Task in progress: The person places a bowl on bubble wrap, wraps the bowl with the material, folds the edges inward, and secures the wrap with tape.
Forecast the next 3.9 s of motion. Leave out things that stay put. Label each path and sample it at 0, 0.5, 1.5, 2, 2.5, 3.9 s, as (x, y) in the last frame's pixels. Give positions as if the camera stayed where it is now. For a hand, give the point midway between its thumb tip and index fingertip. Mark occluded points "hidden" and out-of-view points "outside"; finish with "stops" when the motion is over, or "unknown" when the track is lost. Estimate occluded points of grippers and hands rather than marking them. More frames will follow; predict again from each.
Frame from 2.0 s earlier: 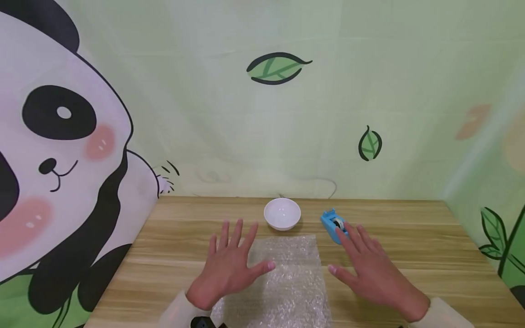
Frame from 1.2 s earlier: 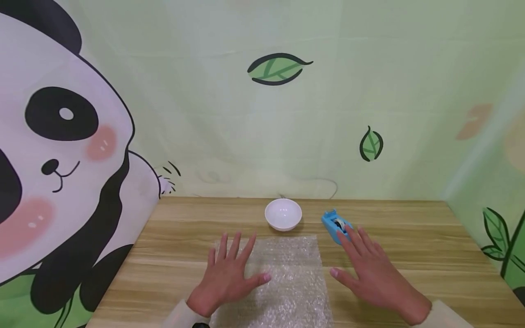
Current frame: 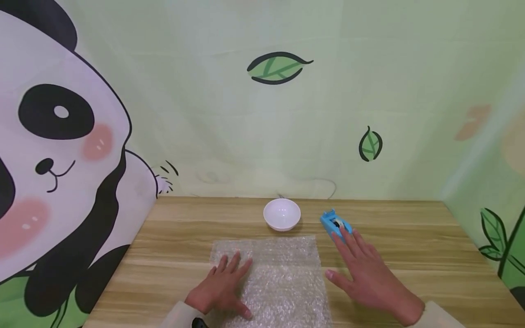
right hand: (321, 244) (317, 244) (308, 233) (303, 228) (293, 217) (278, 212)

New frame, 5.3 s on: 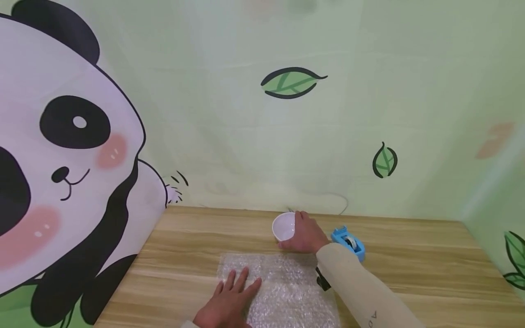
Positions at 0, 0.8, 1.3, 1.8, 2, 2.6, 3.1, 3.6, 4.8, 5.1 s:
small white bowl: (288, 228) (288, 228) (289, 223) (295, 217) (296, 215) (296, 214) (296, 214) (295, 214) (291, 220) (290, 220)
right hand: (283, 224) (283, 226) (284, 221) (291, 216) (292, 214) (293, 212) (291, 213) (291, 214) (288, 219) (287, 220)

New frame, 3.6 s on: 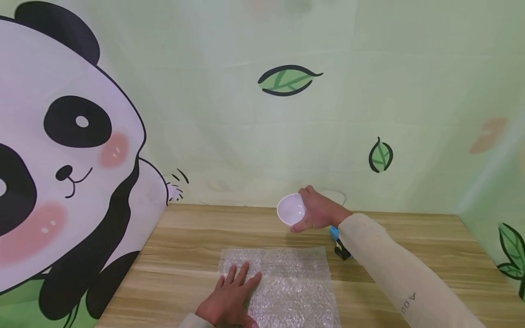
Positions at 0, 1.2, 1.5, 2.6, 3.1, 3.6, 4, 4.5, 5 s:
small white bowl: (293, 210) (289, 215) (288, 215) (285, 222) (284, 226) (283, 230) (282, 231) (282, 235) (281, 238)
right hand: (289, 210) (286, 214) (285, 215) (282, 222) (281, 226) (280, 228) (280, 231) (279, 234) (278, 237)

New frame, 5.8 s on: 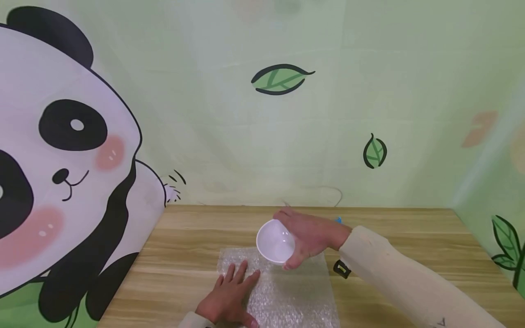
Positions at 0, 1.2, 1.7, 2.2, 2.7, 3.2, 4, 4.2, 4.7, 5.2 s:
small white bowl: (276, 241) (276, 257) (278, 268) (280, 274) (281, 282) (282, 289) (283, 290) stops
right hand: (274, 239) (273, 255) (274, 263) (276, 270) (277, 276) (277, 283) (278, 281) (278, 279) (284, 278) (297, 282)

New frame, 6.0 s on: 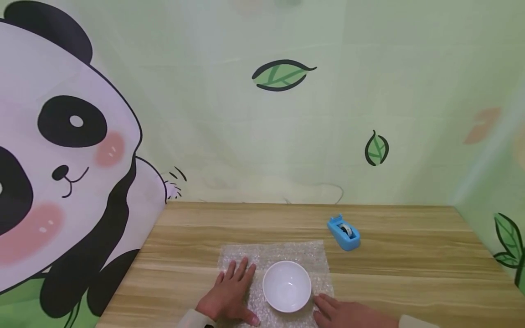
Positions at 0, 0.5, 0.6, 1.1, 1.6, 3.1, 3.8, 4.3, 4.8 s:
left hand: (254, 281) (254, 282) (254, 282) (255, 282) (255, 281) (298, 283) (293, 283) (290, 281) (287, 279)
right hand: (311, 317) (311, 318) (311, 317) (310, 302) (301, 289) (303, 286) (310, 285) (312, 278) (315, 252)

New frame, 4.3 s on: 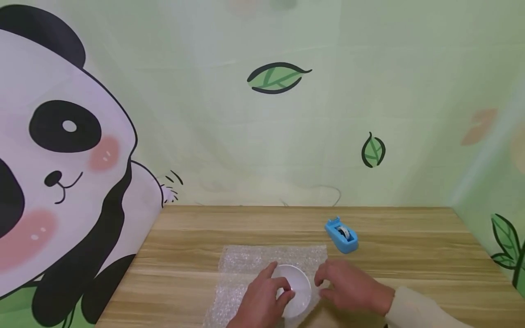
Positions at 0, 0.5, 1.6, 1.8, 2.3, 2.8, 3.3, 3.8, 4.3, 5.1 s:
right hand: (310, 281) (312, 255) (312, 242) (311, 243) (307, 242) (299, 247) (290, 268) (287, 280) (283, 286) (289, 275)

